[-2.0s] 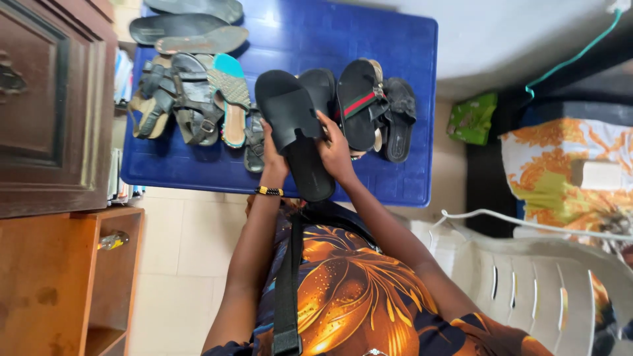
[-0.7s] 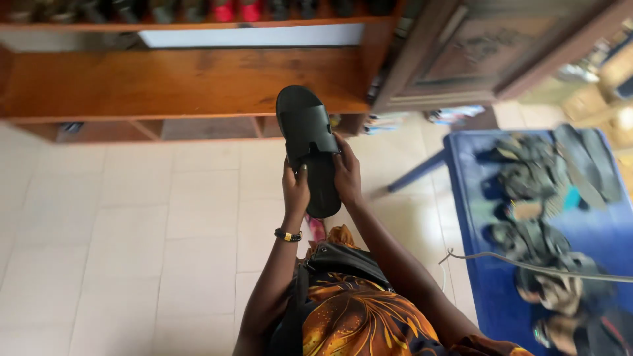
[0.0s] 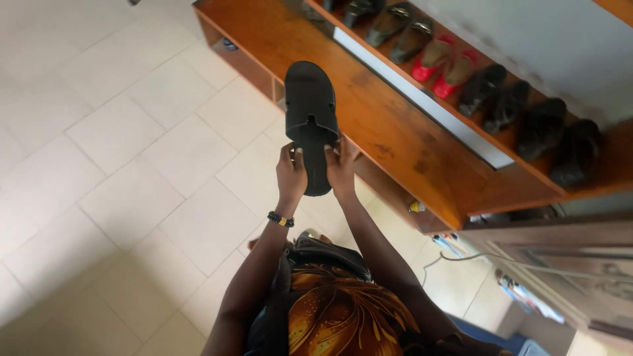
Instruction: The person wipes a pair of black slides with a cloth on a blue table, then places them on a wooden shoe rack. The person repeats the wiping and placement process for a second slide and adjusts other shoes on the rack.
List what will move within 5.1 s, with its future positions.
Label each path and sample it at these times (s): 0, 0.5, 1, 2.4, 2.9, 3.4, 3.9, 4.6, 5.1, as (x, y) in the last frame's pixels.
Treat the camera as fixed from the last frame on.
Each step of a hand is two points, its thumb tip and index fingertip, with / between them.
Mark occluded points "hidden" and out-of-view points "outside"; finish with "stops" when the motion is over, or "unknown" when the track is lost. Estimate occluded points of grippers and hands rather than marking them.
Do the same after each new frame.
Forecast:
black slide sandal: (312, 127) (185, 47) outside outside outside outside outside outside outside
left hand: (299, 150)/(295, 144) (204, 89)/(218, 106) (139, 43)/(159, 57) outside outside outside outside outside outside
right hand: (328, 147)/(339, 128) (236, 88)/(235, 96) (177, 44)/(172, 52) outside outside outside outside outside outside

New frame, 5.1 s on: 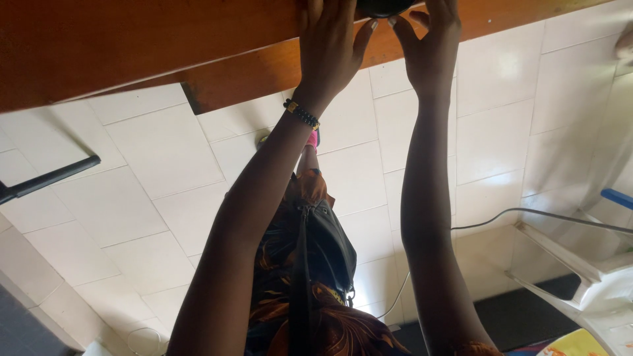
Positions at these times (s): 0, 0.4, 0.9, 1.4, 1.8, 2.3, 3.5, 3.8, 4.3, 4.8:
black slide sandal: (383, 6) (383, 9) (376, 11) (386, 9) (384, 39) (384, 39) (384, 39) hidden hidden hidden
left hand: (375, 22)/outside (372, 27)/outside (368, 26)/outside (362, 37)/outside (347, 33)/outside (347, 124)/(397, 95) outside outside outside outside
right hand: (393, 17)/outside (396, 17)/outside (386, 26)/outside (384, 33)/outside (404, 25)/outside (368, 185)/(366, 136) outside outside outside outside

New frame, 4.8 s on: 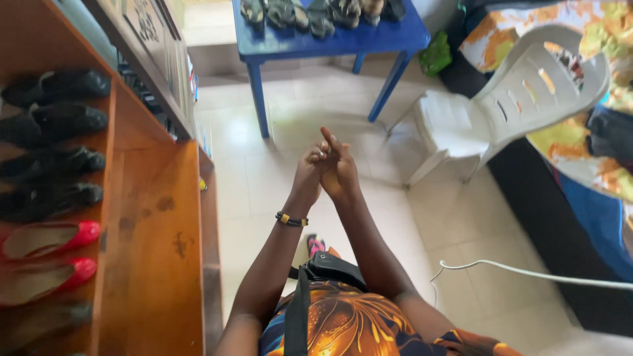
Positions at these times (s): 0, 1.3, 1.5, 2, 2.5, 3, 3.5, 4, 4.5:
beige cloth: (347, 6) (347, 6) (347, 6) (348, 1) (344, 17) (358, 17) (355, 18) (355, 31) (357, 28)
left hand: (330, 158)/(326, 152) outside outside outside outside (336, 3)/(331, 9) (337, 8)/(330, 15) (336, 9)/(333, 21) (323, 1)/(331, 12)
right hand: (335, 137)/(323, 129) outside outside outside outside outside outside (351, 3)/(355, 6) outside/(352, 0)

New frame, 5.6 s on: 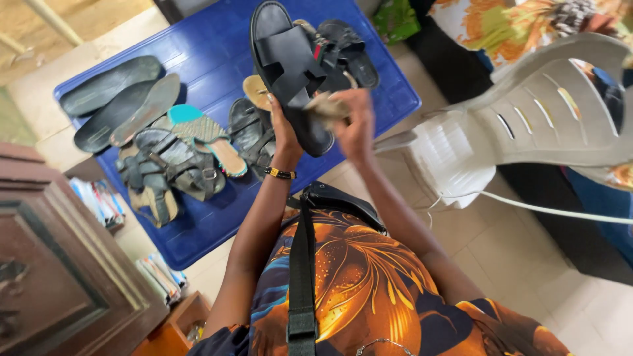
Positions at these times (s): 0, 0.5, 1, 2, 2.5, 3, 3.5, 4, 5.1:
black slide sandal: (291, 77) (340, 81) (371, 118) (391, 128) (387, 123) (404, 152) (405, 141) (441, 171) (406, 187)
beige cloth: (327, 110) (357, 131) (379, 178) (398, 195) (422, 199) (423, 188) (433, 215) (425, 192) (428, 197)
left hand: (268, 96)/(293, 83) (315, 96)/(348, 96) (339, 123)/(375, 132) (353, 136)/(396, 151) (351, 131)/(398, 145) (372, 152)/(401, 161) (369, 146)/(409, 157) (407, 177)/(417, 182) (391, 163)/(414, 169)
right hand: (336, 119)/(334, 101) (359, 141)/(365, 130) (372, 180)/(390, 173) (393, 196)/(410, 197) (424, 196)/(436, 196) (425, 183)/(436, 185) (440, 210)/(450, 211) (426, 187)/(443, 187) (435, 198)/(445, 188)

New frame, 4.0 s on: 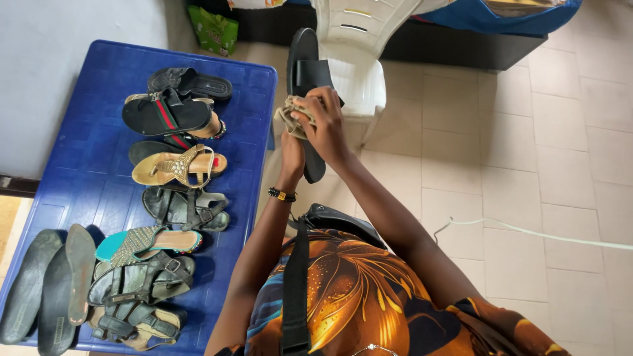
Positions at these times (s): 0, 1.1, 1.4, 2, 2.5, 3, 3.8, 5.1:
black slide sandal: (311, 95) (306, 130) (302, 128) (310, 138) (317, 140) (317, 146) (334, 144) (295, 131)
beige cloth: (296, 117) (303, 118) (329, 90) (313, 109) (327, 113) (312, 122) (360, 75) (323, 128)
left hand: (292, 121)/(306, 118) (274, 124)/(299, 112) (271, 126)/(283, 113) (291, 124)/(305, 124) (296, 125)/(313, 134) (304, 133)/(314, 127) (322, 135)/(326, 119) (299, 133)/(277, 133)
right hand: (294, 113)/(300, 102) (309, 114)/(304, 101) (337, 80)/(339, 71) (312, 108)/(318, 108) (320, 110)/(329, 104) (309, 124)/(321, 105) (363, 67)/(367, 58) (323, 125)/(332, 120)

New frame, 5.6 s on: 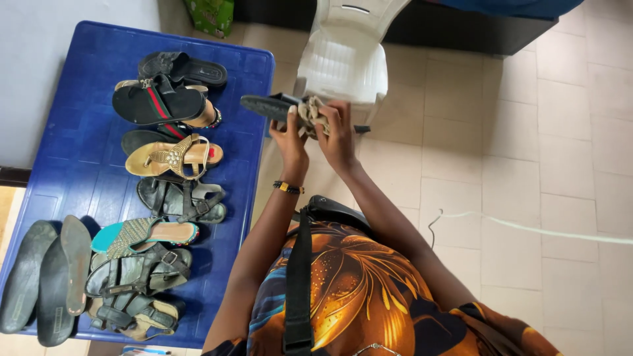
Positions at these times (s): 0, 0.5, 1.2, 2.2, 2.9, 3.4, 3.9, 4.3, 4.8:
black slide sandal: (289, 111) (292, 103) (252, 96) (248, 92) (248, 99) (265, 70) (284, 94) (303, 113) (314, 127)
beige cloth: (313, 116) (322, 103) (296, 119) (274, 147) (295, 125) (302, 139) (328, 84) (329, 73) (350, 51)
left hand: (292, 111)/(277, 113) (300, 111)/(274, 104) (250, 104)/(241, 101) (228, 118)/(267, 97) (228, 117)/(254, 97) (269, 111)/(243, 73) (262, 111)/(261, 89) (272, 106)/(287, 93) (297, 124)/(299, 108)
right hand: (319, 121)/(325, 111) (318, 110)/(328, 97) (312, 135)/(295, 127) (281, 151)/(272, 139) (298, 121)/(293, 111) (311, 136)/(297, 135) (338, 89)/(334, 72) (340, 73)/(339, 61) (353, 50)/(344, 30)

